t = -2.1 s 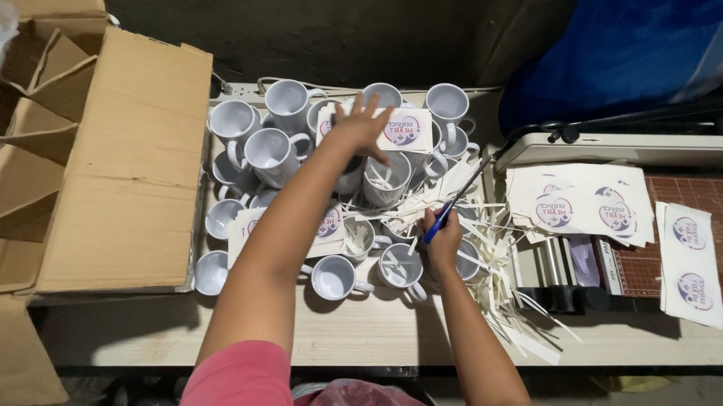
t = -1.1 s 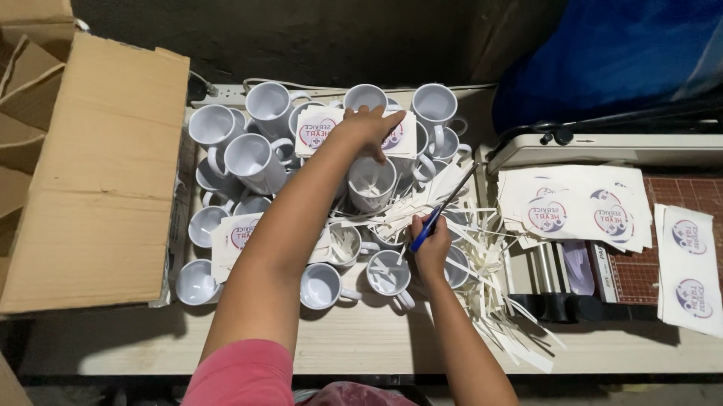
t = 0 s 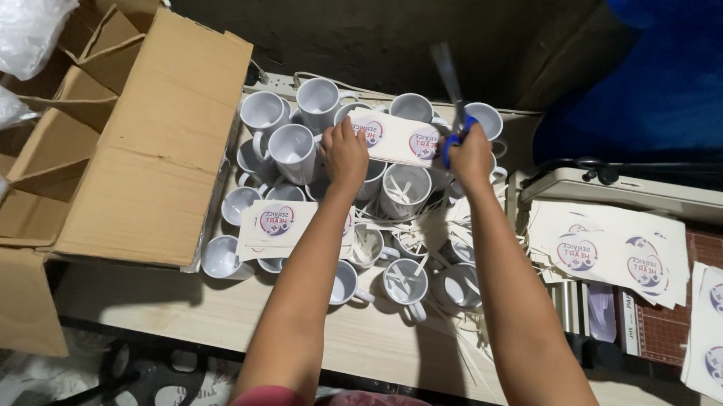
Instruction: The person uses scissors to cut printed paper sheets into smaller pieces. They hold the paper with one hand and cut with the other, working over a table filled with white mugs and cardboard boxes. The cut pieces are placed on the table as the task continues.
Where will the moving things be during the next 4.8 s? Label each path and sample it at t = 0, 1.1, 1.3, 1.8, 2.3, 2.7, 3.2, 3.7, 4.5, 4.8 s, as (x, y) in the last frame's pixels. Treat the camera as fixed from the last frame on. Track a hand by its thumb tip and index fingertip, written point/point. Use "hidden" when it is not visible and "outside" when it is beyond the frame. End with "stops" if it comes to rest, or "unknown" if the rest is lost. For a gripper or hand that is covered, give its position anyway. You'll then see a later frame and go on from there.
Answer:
blue-handled scissors: (459, 115) (379, 94) (371, 96) (377, 102) (384, 178) (355, 221) (353, 235) (372, 235) (400, 248) (391, 271)
printed paper strip with two logos: (394, 138) (380, 135) (377, 136) (381, 138) (390, 141) stops
printed paper strip with two logos: (303, 223) (303, 223) (303, 223) (303, 223) (303, 223) (306, 223) (310, 220) (325, 225) (348, 219) (348, 198)
left hand: (364, 133)/(348, 119) (383, 154)/(361, 117) (386, 163)/(362, 123) (383, 164)/(361, 124) (329, 175)/(322, 149) (322, 250)/(310, 222) (321, 247)/(314, 232) (324, 259)/(327, 252) (340, 240)/(349, 234) (341, 223)/(345, 219)
right hand: (441, 139)/(464, 134) (393, 123)/(395, 103) (381, 120)/(387, 103) (387, 126)/(392, 108) (371, 200)/(385, 184) (346, 245)/(353, 237) (335, 253)/(343, 243) (350, 247)/(360, 243) (373, 254)/(384, 252) (382, 302)/(375, 280)

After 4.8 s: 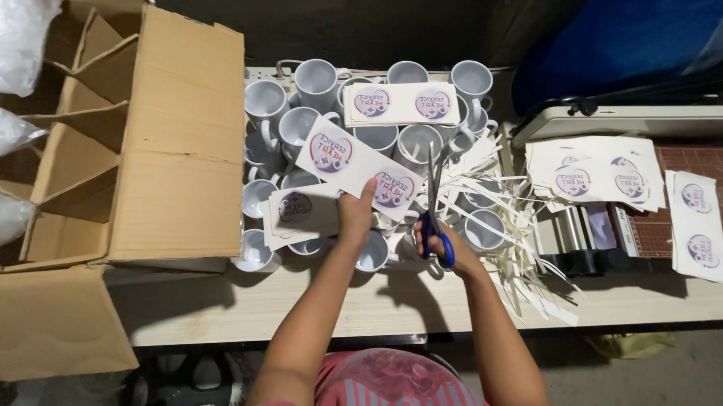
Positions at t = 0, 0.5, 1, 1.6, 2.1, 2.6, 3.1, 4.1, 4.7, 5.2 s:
blue-handled scissors: (433, 214) (437, 210) (449, 208) (465, 185) (469, 186) (475, 177) (503, 162) (454, 213) (464, 207) (464, 200)
printed paper strip with two logos: (360, 170) (371, 158) (379, 156) (404, 191) (406, 195) (404, 207) (411, 174) (378, 162) (405, 183) (403, 183)
left hand: (374, 182)/(374, 180) (387, 171)/(387, 172) (390, 173)/(392, 169) (402, 210)/(408, 204) (400, 215)/(407, 209) (396, 223)/(404, 214) (355, 168)/(378, 170) (395, 181)/(399, 191) (392, 193)/(395, 200) (387, 186)/(392, 194)
right hand: (434, 241)/(416, 228) (446, 238)/(429, 234) (442, 224)/(441, 226) (477, 211)/(462, 211) (480, 211)/(464, 209) (473, 202)/(469, 198) (470, 174)/(476, 171) (463, 241)/(449, 237) (473, 233)/(456, 228) (464, 222)/(452, 216)

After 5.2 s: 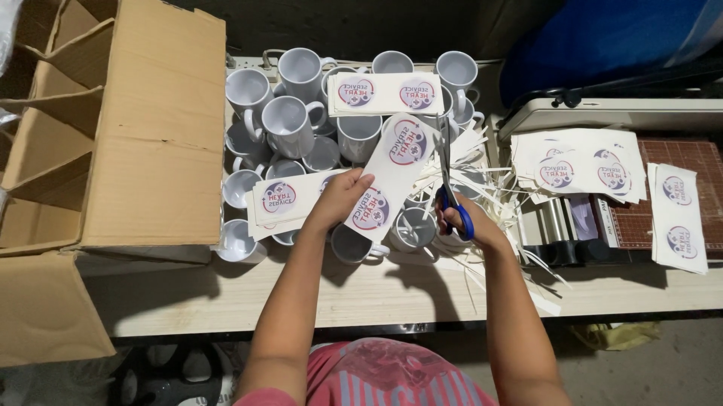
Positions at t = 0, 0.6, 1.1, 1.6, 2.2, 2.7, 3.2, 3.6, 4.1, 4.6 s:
blue-handled scissors: (447, 192) (446, 191) (446, 190) (448, 192) (458, 177) (491, 88) (443, 55) (445, 52) (351, 175) (329, 177)
printed paper strip with two logos: (389, 177) (392, 181) (392, 181) (387, 176) (396, 164) (408, 104) (390, 90) (390, 85) (381, 93) (381, 93)
left hand: (372, 178)/(376, 187) (374, 182)/(380, 191) (376, 183)/(376, 195) (372, 176)/(379, 183) (381, 169)/(385, 170) (356, 102)/(350, 97) (352, 91)/(345, 79) (352, 91)/(342, 79) (254, 191)/(248, 185) (255, 194)/(245, 186)
right hand: (447, 213)/(436, 208) (448, 213)/(436, 209) (450, 213)/(436, 209) (438, 204)/(438, 211) (430, 195)/(434, 189) (461, 105)/(472, 102) (443, 78)/(450, 70) (445, 82)/(456, 62) (347, 175)/(357, 167) (337, 202)/(339, 191)

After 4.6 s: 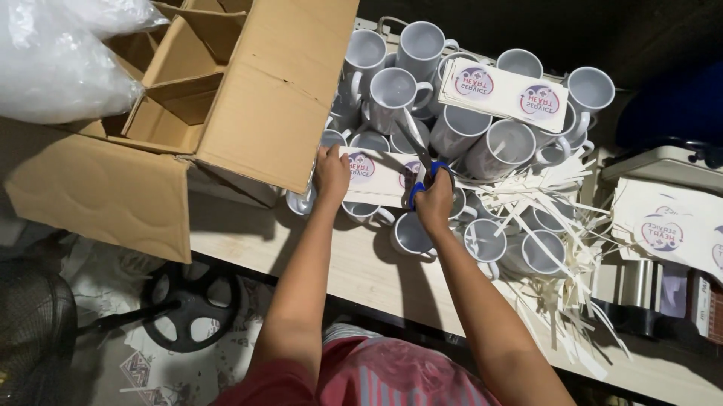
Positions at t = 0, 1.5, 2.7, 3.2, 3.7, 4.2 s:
blue-handled scissors: (425, 161) (426, 163) (446, 168) (462, 177) (544, 183) (555, 199)
printed paper strip with two logos: (384, 175) (389, 167) (382, 162) (393, 160) (463, 139) (452, 141)
left hand: (345, 154)/(338, 144) (341, 154)/(344, 151) (339, 155)/(346, 152) (349, 156)/(351, 158) (427, 174)/(421, 164) (470, 149)/(474, 158)
right hand: (424, 187)/(430, 178) (424, 185)/(431, 178) (433, 177)/(443, 172) (447, 179)/(455, 176) (514, 186)/(523, 186) (530, 203)/(533, 202)

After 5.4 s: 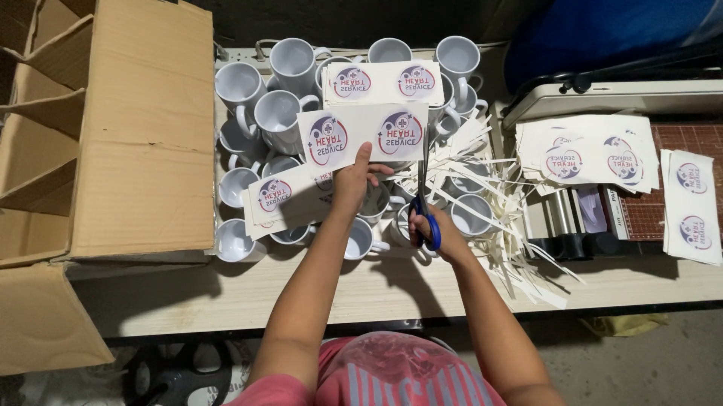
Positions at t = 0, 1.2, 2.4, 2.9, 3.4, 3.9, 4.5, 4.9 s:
blue-handled scissors: (421, 201) (442, 189) (406, 220) (406, 220) (410, 206) (414, 205) (424, 209) (424, 221)
printed paper strip with two logos: (363, 136) (378, 160) (370, 115) (371, 115) (381, 124) (392, 134) (403, 149) (405, 155)
left hand: (367, 143)/(379, 151) (373, 166)/(376, 180) (362, 143)/(366, 145) (363, 141)/(368, 143) (370, 148)/(369, 160) (382, 158)/(380, 164) (391, 170)/(389, 180) (393, 176)/(394, 181)
right hand: (416, 217)/(411, 224) (436, 199)/(424, 205) (410, 245)/(397, 240) (398, 235)/(401, 243) (402, 225)/(402, 228) (402, 219)/(403, 225) (408, 217)/(406, 219) (408, 218)/(403, 215)

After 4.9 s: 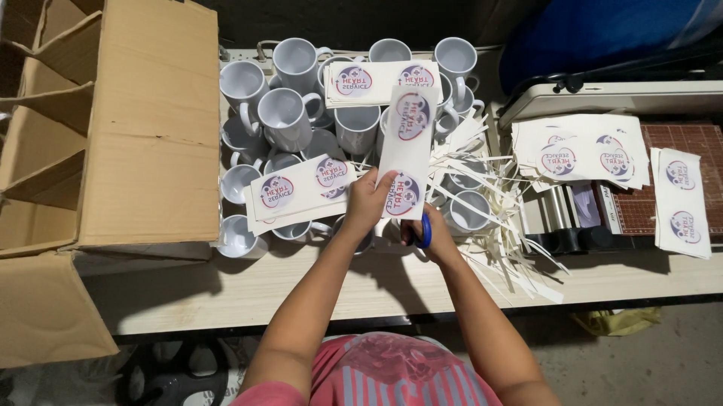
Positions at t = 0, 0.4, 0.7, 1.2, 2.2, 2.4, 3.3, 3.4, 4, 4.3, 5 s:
blue-handled scissors: (425, 219) (432, 216) (437, 214) (464, 174) (421, 207) (418, 204) (415, 204) (415, 204) (426, 197) (447, 184) (411, 221)
printed paper strip with two logos: (407, 153) (413, 165) (417, 170) (399, 196) (357, 147) (357, 146) (362, 150) (363, 151) (373, 155) (385, 162) (376, 115)
left hand: (395, 174)/(396, 179) (400, 182)/(406, 183) (403, 189)/(406, 189) (382, 201)/(385, 201) (376, 153)/(380, 171) (377, 152)/(378, 174) (378, 152)/(379, 184) (377, 153)/(376, 186) (386, 162)/(377, 201) (390, 180)/(378, 199) (358, 137)/(359, 146)
right hand: (409, 215)/(404, 213) (418, 202)/(409, 198) (420, 200)/(415, 192) (447, 179)/(440, 186) (422, 226)/(409, 215) (420, 229)/(405, 220) (406, 219)/(409, 226) (407, 219)/(409, 226) (415, 209)/(416, 217) (431, 190)/(424, 202) (414, 242)/(398, 235)

